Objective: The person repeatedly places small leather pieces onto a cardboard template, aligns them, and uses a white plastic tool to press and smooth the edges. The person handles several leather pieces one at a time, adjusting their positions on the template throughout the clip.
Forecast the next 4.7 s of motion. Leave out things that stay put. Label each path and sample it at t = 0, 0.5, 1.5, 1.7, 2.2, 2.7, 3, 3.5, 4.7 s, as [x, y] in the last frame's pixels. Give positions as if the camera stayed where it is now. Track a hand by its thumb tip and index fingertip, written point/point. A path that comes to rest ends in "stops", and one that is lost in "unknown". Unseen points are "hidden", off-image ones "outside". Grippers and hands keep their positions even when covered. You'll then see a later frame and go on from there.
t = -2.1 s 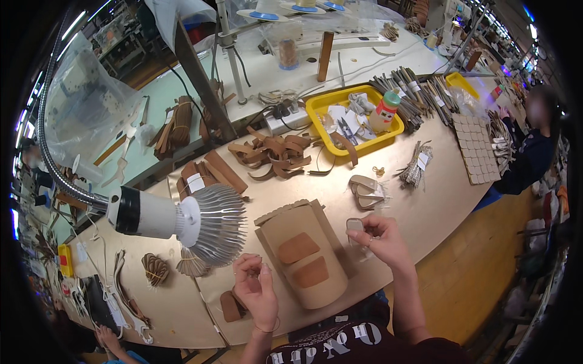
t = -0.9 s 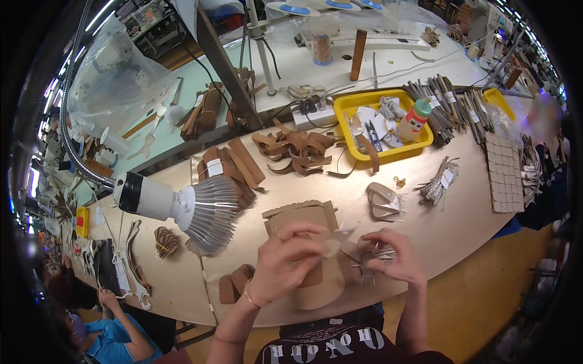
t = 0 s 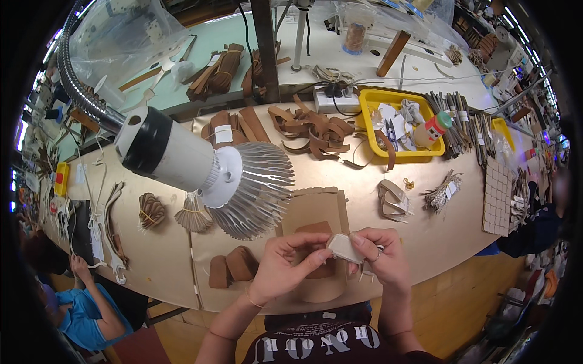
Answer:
beige rounded stiffener piece: [344, 248] [345, 247] [336, 225] [327, 239] [337, 222] [329, 229] [325, 231] stops
left hand: [326, 254]/[330, 239] [318, 251]/[325, 237] [323, 246]/[318, 242] [303, 242]/[300, 239] [305, 240]/[299, 234] [302, 242]/[298, 234] stops
right hand: [355, 238]/[340, 244] [366, 232]/[339, 243] [337, 227]/[335, 213] [329, 242]/[333, 215] [335, 223]/[338, 203] [330, 231]/[330, 216] [325, 231]/[327, 215] [325, 232]/[325, 217] [322, 234]/[322, 219]

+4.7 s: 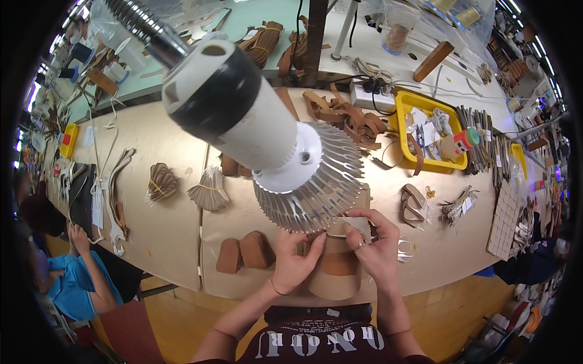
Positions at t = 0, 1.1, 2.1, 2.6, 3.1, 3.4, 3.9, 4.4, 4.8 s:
beige rounded stiffener piece: [348, 227] [341, 228] [345, 227] [351, 224] [400, 220] [363, 230] [356, 224] stops
left hand: [319, 237]/[323, 225] [303, 245]/[324, 233] [304, 243]/[319, 232] [307, 246]/[323, 229] [313, 248]/[327, 228] [312, 248]/[327, 228] [309, 248]/[328, 228] [313, 249]/[328, 228] [313, 245]/[325, 224]
right hand: [347, 229]/[348, 215] [352, 227]/[355, 217] [347, 232]/[354, 216] [359, 224]/[360, 212] [407, 228]/[409, 217] [367, 226]/[369, 213] [358, 223]/[359, 212] stops

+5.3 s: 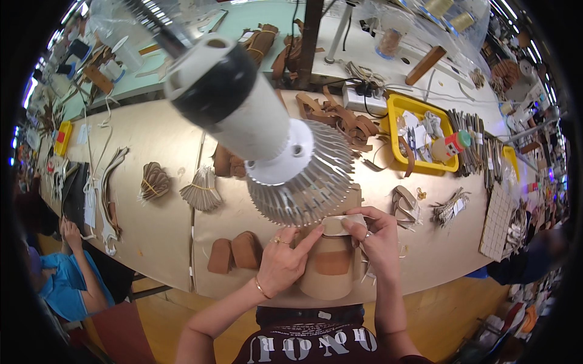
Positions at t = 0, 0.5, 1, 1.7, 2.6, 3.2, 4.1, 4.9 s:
beige rounded stiffener piece: [343, 225] [334, 227] [332, 227] [332, 228] [351, 227] [357, 230] [400, 208] [400, 208]
brown leather piece: [339, 226] [339, 226] [339, 226] [339, 226] [357, 226] [360, 228] [399, 209] [399, 209]
brown leather piece: [332, 263] [332, 263] [332, 263] [332, 263] [332, 263] [332, 263] [328, 260] [332, 243]
left hand: [295, 251]/[318, 229] [294, 251]/[316, 229] [290, 253]/[312, 231] [320, 279]/[321, 234] [349, 234]/[317, 177] [354, 230]/[334, 179] [320, 267]/[320, 246] [326, 254]/[324, 234]
right hand: [344, 223]/[346, 215] [342, 224]/[347, 218] [338, 227]/[346, 219] [339, 227]/[345, 231] [373, 238]/[381, 230] [365, 244]/[367, 223] [418, 230]/[426, 225] [371, 265]/[386, 258]

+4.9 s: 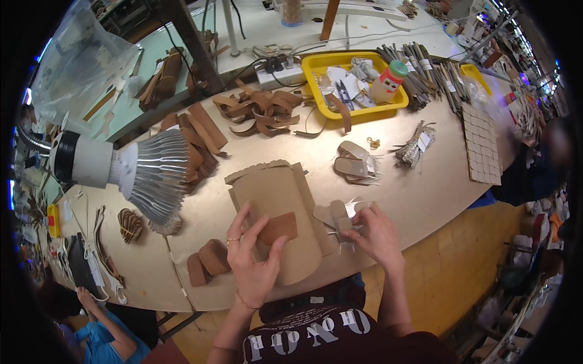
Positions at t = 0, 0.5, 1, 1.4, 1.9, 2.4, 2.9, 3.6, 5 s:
beige rounded stiffener piece: [342, 217] [341, 230] [349, 233] [355, 212] [342, 204] [337, 205] [304, 222] [303, 222] [299, 226]
translucent backing film: hidden hidden [353, 244] [361, 221] [397, 185] hidden hidden hidden hidden
left hand: [279, 239]/[268, 220] [273, 250]/[267, 231] [338, 223]/[338, 183] [346, 207]/[355, 188] [335, 197]/[338, 189] [321, 208]/[320, 189] [262, 249]/[258, 237] [280, 254]/[275, 237] [273, 252]/[272, 233]
right hand: [346, 234]/[359, 222] [347, 232]/[351, 227] [355, 230]/[358, 222] [365, 215]/[362, 205] [406, 181]/[400, 173] [342, 203]/[339, 187] [307, 218]/[307, 204] [301, 223]/[300, 207] [294, 228]/[292, 212]

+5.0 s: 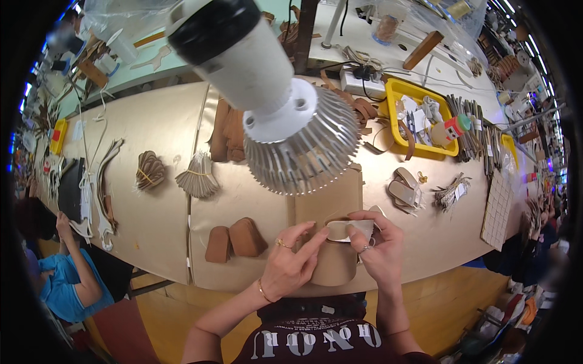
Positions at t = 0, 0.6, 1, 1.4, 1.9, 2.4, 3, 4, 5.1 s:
brown leather piece: [343, 230] [343, 230] [343, 230] [343, 230] [343, 230] [335, 227] [398, 198] stops
beige rounded stiffener piece: [349, 231] [336, 238] [333, 238] [332, 239] [327, 239] [329, 224] [399, 198] stops
brown leather piece: hidden hidden hidden hidden hidden hidden hidden [243, 242] [338, 233]
left hand: [312, 249]/[325, 231] [299, 258]/[318, 239] [293, 257]/[314, 239] [291, 260]/[312, 242] [289, 255]/[306, 240] [294, 241]/[306, 224] [231, 243]/[229, 230] [236, 237]/[235, 225] [311, 233]/[305, 217]
right hand: [350, 232]/[351, 217] [352, 237]/[355, 234] [350, 234]/[353, 238] [349, 236]/[355, 240] [342, 234]/[353, 238] [342, 221]/[345, 215] [441, 194]/[454, 185] [249, 271]/[249, 241] [350, 236]/[378, 192]

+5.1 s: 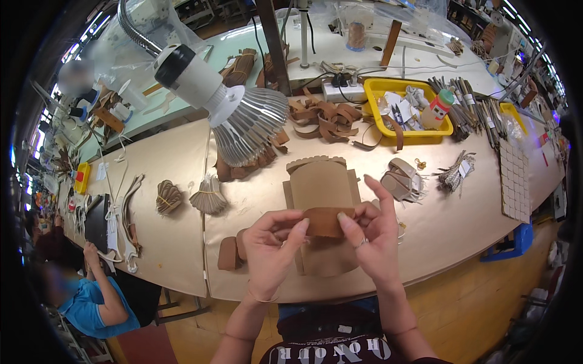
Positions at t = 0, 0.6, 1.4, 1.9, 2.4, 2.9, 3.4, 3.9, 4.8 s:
brown leather piece: [328, 222] [324, 204] stops
brown leather piece: [229, 253] [229, 253] [231, 253] [185, 262] [331, 245] [328, 242] [329, 250] stops
left hand: [302, 225]/[295, 211] [283, 216]/[281, 203] [231, 254]/[230, 249] [181, 270]/[180, 269] [312, 250]/[307, 240] [312, 249]/[303, 231] [317, 261]/[308, 242] [299, 256]/[302, 245] [230, 245]/[233, 237]
right hand: [338, 221]/[361, 178] [362, 194]/[375, 172] [304, 270]/[304, 261] [228, 281]/[225, 248] [349, 254]/[365, 209] [347, 244]/[360, 208] [347, 251]/[359, 217] [366, 242]/[368, 232] [381, 244]/[383, 237]

